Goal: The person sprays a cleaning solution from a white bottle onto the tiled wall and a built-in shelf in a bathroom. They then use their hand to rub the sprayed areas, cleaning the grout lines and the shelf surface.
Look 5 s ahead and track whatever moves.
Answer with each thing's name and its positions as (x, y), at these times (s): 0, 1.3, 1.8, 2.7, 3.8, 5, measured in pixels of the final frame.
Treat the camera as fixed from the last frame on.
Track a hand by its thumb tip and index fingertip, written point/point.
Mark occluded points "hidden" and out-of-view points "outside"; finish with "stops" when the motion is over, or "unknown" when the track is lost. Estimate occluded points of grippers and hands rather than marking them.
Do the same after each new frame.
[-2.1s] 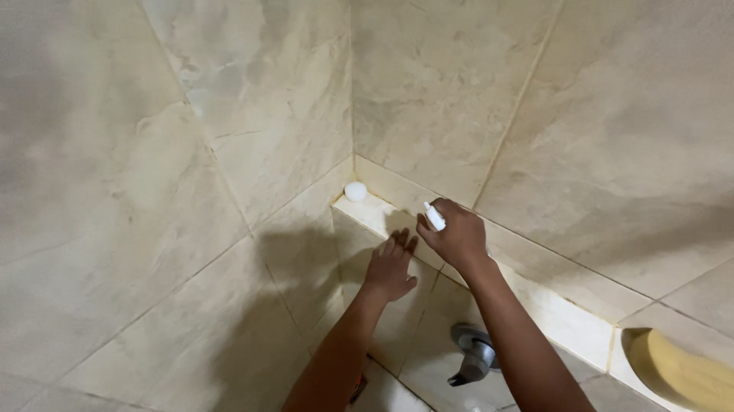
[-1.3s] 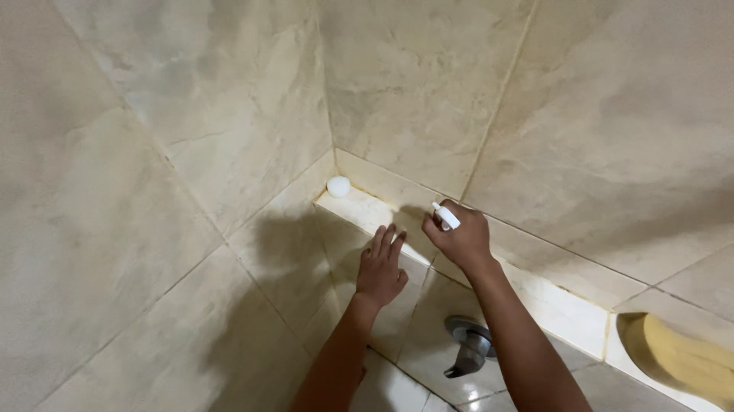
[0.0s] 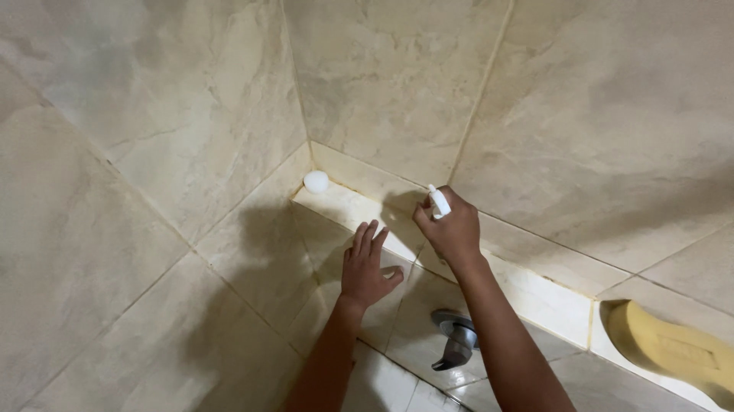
white spray bottle: (440, 205) (440, 204) (432, 214) (408, 217) (467, 259) (439, 228)
left hand: (399, 270)/(385, 229) (394, 241)/(381, 213) (395, 246)/(381, 216) (397, 242)/(383, 211) (404, 244)/(389, 215) (403, 243)/(389, 214)
right hand: (417, 205)/(430, 203) (421, 205)/(430, 202) (414, 212)/(424, 208) (395, 225)/(403, 199) (448, 251)/(465, 253) (423, 231)/(433, 224)

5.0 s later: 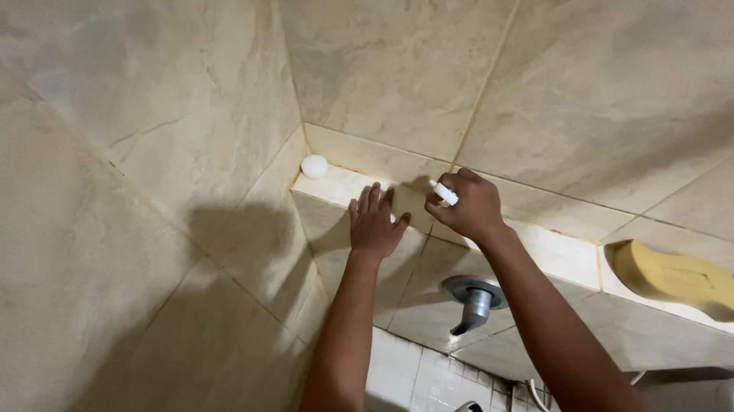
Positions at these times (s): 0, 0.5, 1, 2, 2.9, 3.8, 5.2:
white spray bottle: (447, 196) (438, 198) (490, 214) (444, 206) (439, 176) (469, 192) (486, 179)
right hand: (432, 200)/(441, 193) (423, 203)/(430, 191) (466, 213)/(480, 215) (430, 210)/(437, 194) (420, 167)/(432, 165) (453, 185)/(464, 190) (472, 179)/(475, 167)

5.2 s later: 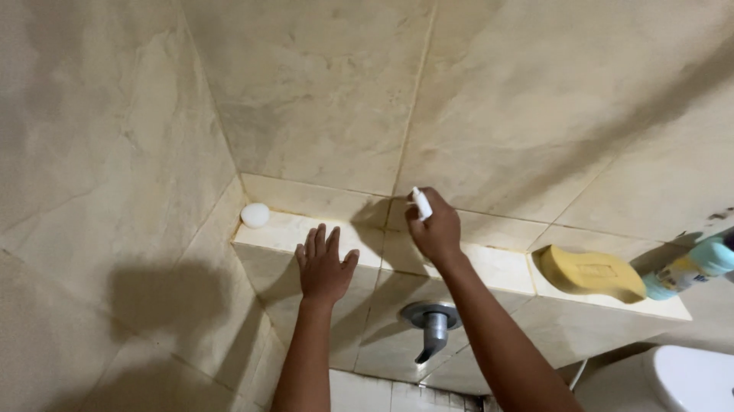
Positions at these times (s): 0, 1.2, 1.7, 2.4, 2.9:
white spray bottle: (423, 206) (390, 208) (445, 237) (647, 331) (673, 325)
left hand: (355, 252)/(335, 229) (352, 250)/(331, 227) (356, 252)/(336, 230) (552, 304)/(546, 262) (550, 304)/(538, 259)
right hand: (411, 207)/(412, 196) (384, 215)/(383, 195) (434, 235)/(433, 218) (630, 326)/(640, 311) (656, 316)/(665, 302)

